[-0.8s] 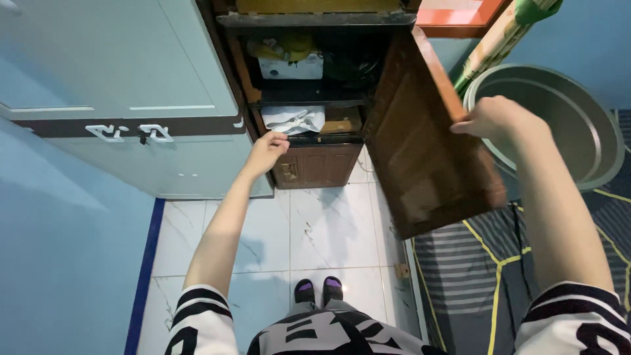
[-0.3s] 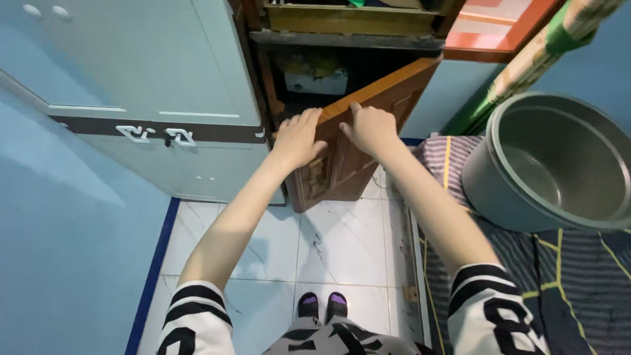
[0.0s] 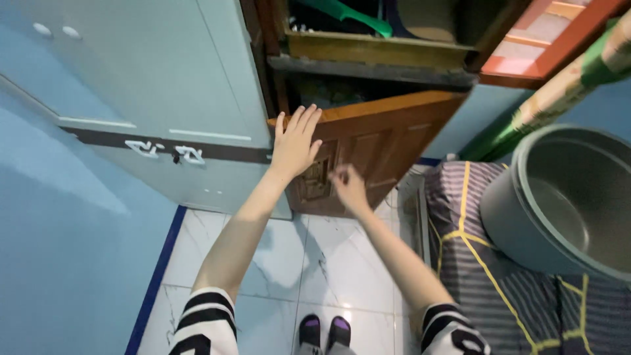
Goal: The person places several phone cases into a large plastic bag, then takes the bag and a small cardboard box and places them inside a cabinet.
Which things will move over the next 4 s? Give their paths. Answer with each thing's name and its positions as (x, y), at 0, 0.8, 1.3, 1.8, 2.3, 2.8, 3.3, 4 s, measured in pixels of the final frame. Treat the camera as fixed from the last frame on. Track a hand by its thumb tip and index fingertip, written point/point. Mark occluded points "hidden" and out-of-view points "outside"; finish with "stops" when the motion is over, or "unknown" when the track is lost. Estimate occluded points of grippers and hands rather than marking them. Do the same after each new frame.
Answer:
brown wooden cabinet door: (365, 152) (353, 112) (355, 115) (354, 117) (360, 121) (359, 135) stops
left hand: (319, 140)/(319, 111) (322, 120)/(310, 94) (319, 120)/(309, 97) (319, 122)/(309, 98) (317, 118)/(306, 96) (324, 149)/(309, 122) (371, 240)/(377, 221) outside
right hand: (331, 174)/(337, 171) (321, 171)/(320, 184) (322, 180)/(319, 193) (321, 177)/(316, 184) (321, 175)/(317, 183) (345, 207)/(347, 210) (455, 306)/(454, 304) outside

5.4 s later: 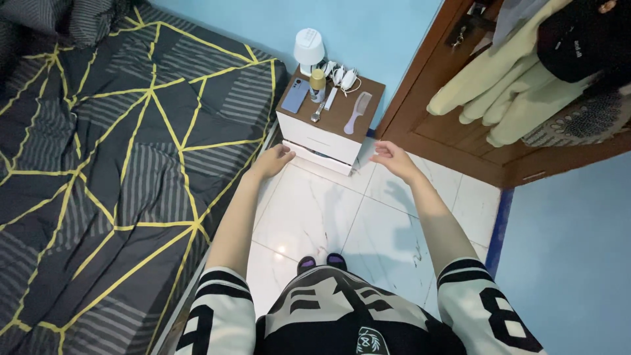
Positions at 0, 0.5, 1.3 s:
left hand: (296, 152)/(290, 150) (293, 153)/(287, 151) (288, 141)/(286, 138)

